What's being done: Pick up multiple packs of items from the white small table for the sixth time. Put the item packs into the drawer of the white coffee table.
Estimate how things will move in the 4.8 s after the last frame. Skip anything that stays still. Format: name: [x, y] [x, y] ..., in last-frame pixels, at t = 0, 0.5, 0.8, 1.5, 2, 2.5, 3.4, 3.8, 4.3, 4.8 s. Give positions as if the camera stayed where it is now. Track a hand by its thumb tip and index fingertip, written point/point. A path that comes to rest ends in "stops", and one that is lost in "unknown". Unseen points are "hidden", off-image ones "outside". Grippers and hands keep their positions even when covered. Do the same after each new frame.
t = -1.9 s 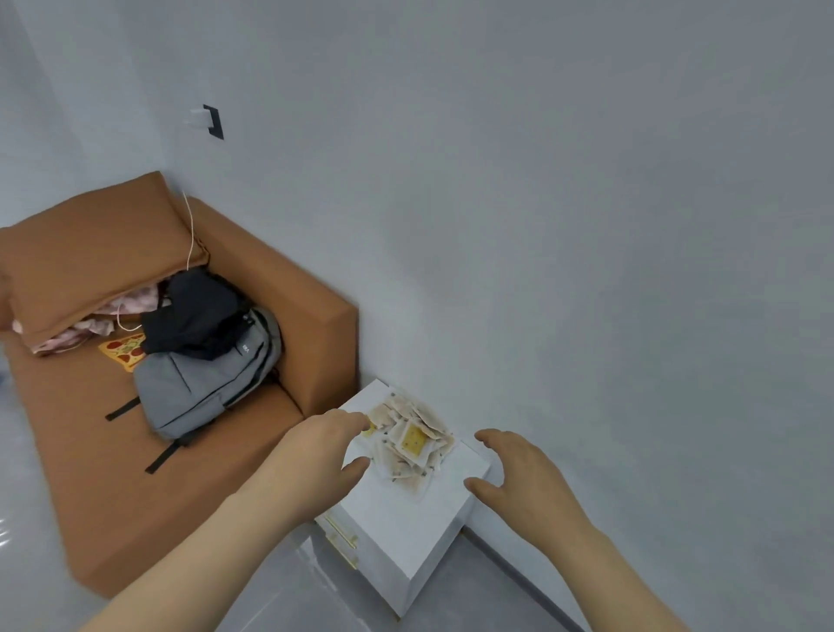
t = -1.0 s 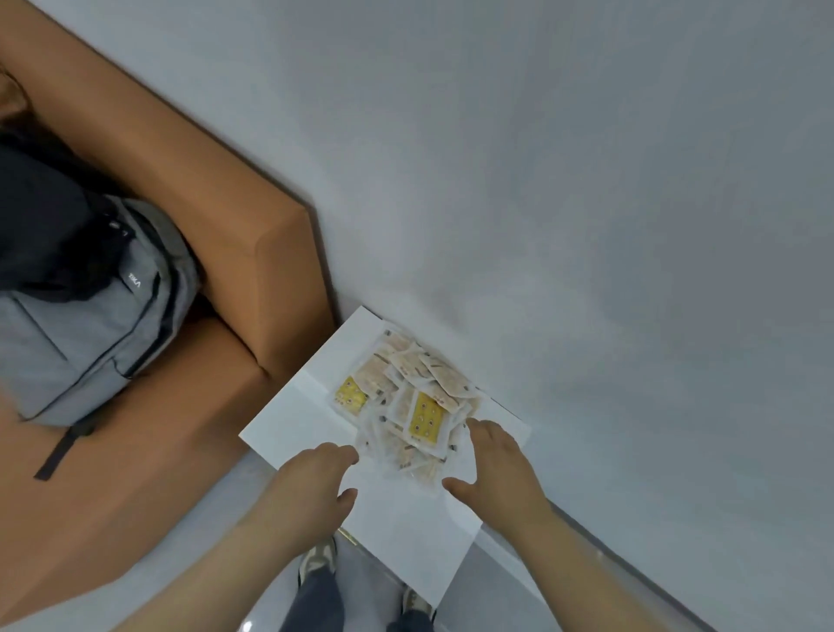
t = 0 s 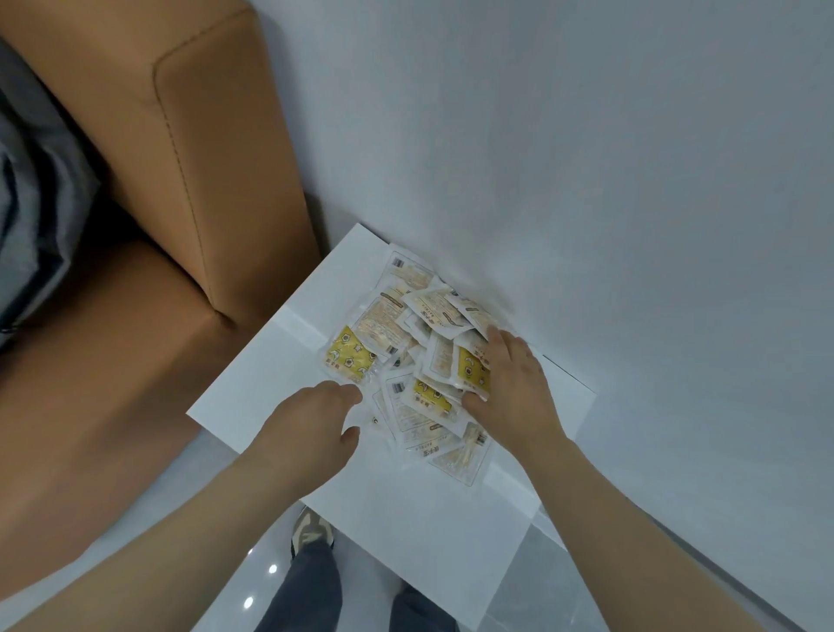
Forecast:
bunch of yellow-faced packs: [470, 366] [468, 352] [478, 340] [541, 433] [544, 451] [550, 448] [604, 469] outside hidden hidden
bunch of beige-label clear packs: [431, 397] [431, 397] [431, 397] [431, 397] [471, 386] [474, 360] [484, 406] [572, 464] hidden hidden
left hand: [365, 412]/[367, 376] [382, 403]/[382, 371] [382, 400]/[384, 371] [442, 431]/[441, 381] [453, 424]/[476, 365] [474, 367]/[496, 339] [482, 390]/[503, 331] [591, 406]/[658, 308] unknown
right hand: [462, 388]/[491, 322] [466, 378]/[485, 318] [489, 359]/[496, 310] [550, 457]/[548, 456] [556, 477]/[553, 477] [565, 473]/[563, 478] [640, 510]/[624, 498] outside unknown

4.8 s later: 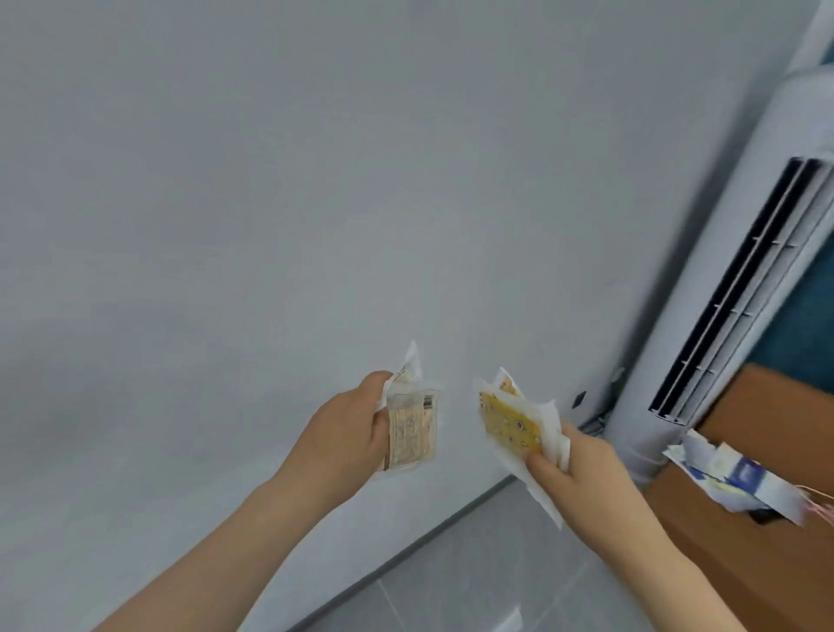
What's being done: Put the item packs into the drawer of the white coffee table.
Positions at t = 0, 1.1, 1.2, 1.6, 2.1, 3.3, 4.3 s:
bunch of yellow-faced packs: [519, 427] outside outside outside outside hidden hidden
bunch of beige-label clear packs: [409, 422] outside outside outside outside outside hidden
left hand: [381, 397]/[397, 373] outside outside outside outside unknown
right hand: [532, 456]/[532, 463] outside outside outside outside unknown

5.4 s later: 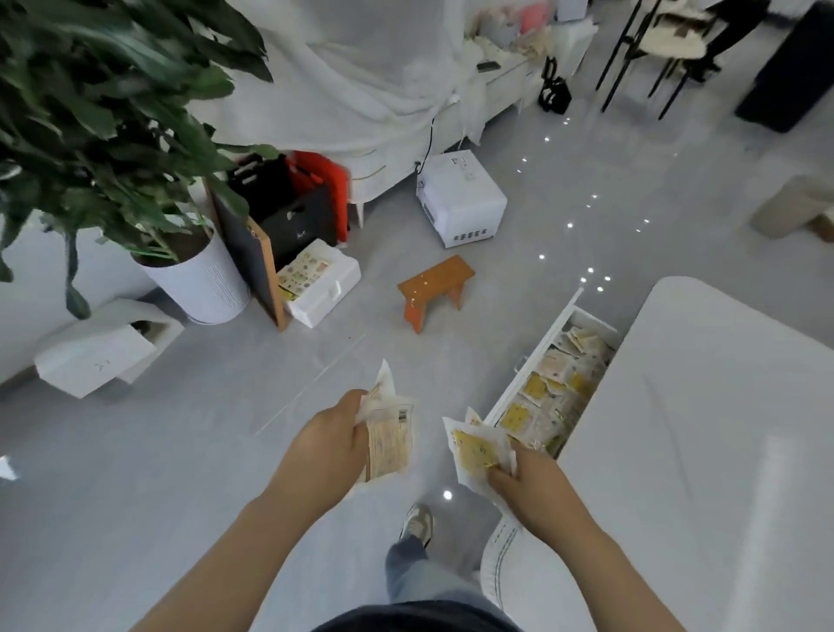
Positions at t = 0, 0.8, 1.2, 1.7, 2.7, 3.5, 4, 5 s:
bunch of yellow-faced packs: [480, 455] [515, 351] [527, 340] [571, 345] [549, 396] [544, 407] [562, 393] [543, 404]
bunch of beige-label clear packs: [387, 435] [447, 294] [481, 285] [533, 281] [572, 362] [559, 376] [557, 368] [551, 367]
left hand: [356, 410]/[372, 393] [445, 236]/[455, 232] [490, 224]/[501, 230] [561, 229]/[565, 237] [595, 330]/[603, 337] [576, 349]/[584, 358] [559, 353]/[566, 354] [552, 362]/[551, 364]
right hand: [492, 468]/[488, 470] [515, 336]/[508, 336] [529, 317]/[525, 317] [582, 319]/[576, 329] [558, 389]/[559, 386] [555, 397]/[562, 403] [580, 389]/[582, 391] [539, 412]/[531, 411]

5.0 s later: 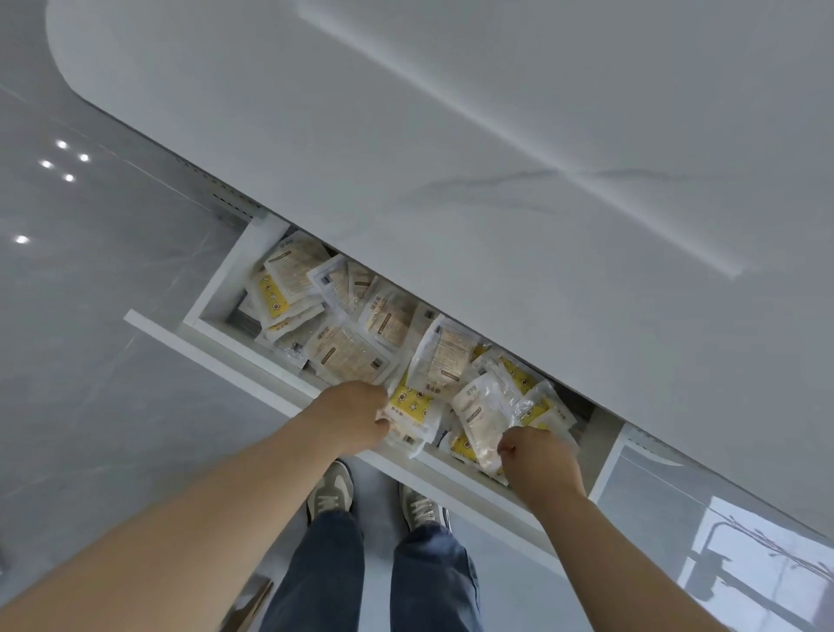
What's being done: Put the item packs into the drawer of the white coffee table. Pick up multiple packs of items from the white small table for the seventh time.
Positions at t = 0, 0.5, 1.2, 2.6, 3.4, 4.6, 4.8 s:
left hand: [390, 411]/[384, 399] [428, 445]/[428, 430] [561, 447]/[527, 408] unknown
right hand: [514, 439]/[503, 445] [524, 466]/[510, 452] outside unknown

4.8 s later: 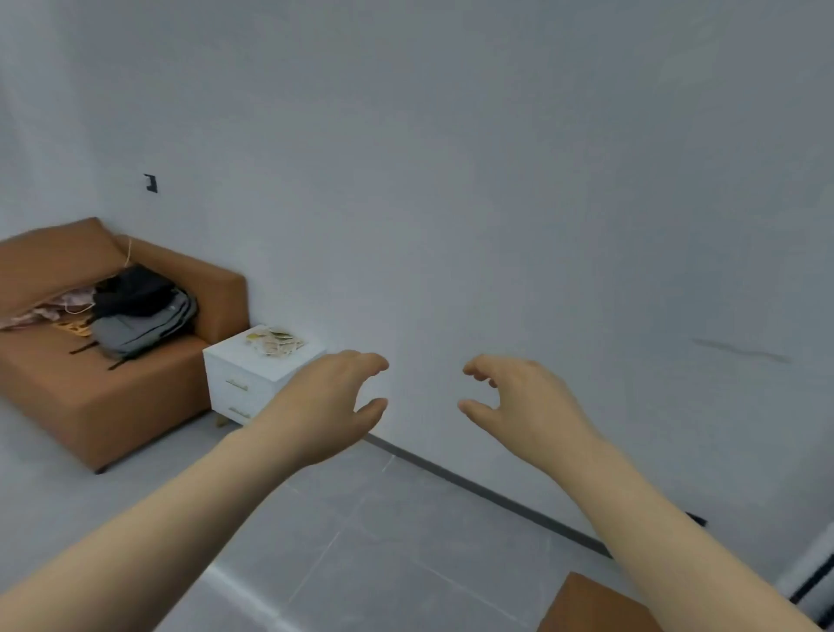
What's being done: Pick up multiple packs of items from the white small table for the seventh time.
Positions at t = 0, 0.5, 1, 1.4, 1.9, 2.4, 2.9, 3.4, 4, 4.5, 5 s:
left hand: [387, 392]/[392, 354] [312, 308]/[315, 292] [301, 279]/[301, 270] [271, 266]/[272, 258] [251, 258]/[253, 254] [249, 265]/[249, 263] [241, 288]/[240, 289] [252, 321]/[251, 319] [253, 338]/[260, 321] [256, 333]/[263, 327] [257, 331]/[260, 330]
right hand: [460, 394]/[461, 360] [361, 311]/[362, 296] [343, 277]/[342, 268] [308, 266]/[308, 260] [285, 261]/[286, 257] [281, 266]/[282, 265] [272, 287]/[276, 287] [277, 314]/[282, 313] [274, 337]/[280, 329] [275, 330]/[275, 327] [272, 342]/[278, 332]

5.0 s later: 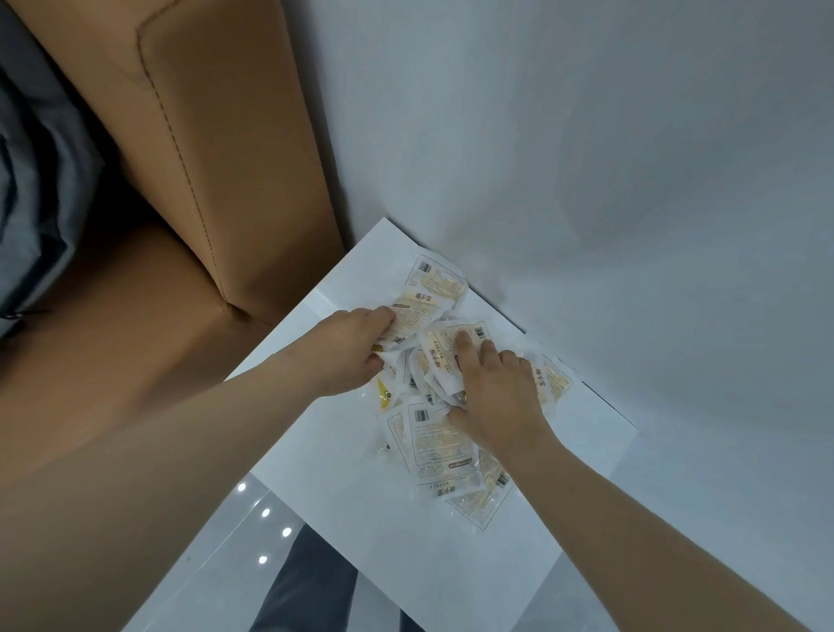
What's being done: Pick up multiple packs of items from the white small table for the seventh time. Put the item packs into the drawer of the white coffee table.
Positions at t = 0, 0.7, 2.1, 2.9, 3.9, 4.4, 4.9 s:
stack of yellow and white packs: [451, 356] [448, 350] [651, 488] [655, 514] outside hidden hidden
crumpled bunch of white packs: [442, 446] [442, 446] [464, 444] [463, 425] [620, 500] hidden hidden
left hand: [388, 356]/[396, 324] [392, 337]/[394, 315] [462, 504]/[461, 407] [473, 446]/[460, 423] [644, 611]/[619, 580] unknown
right hand: [448, 404]/[465, 333] [462, 377]/[461, 309] [643, 530]/[665, 555] [637, 551]/[651, 577] outside unknown

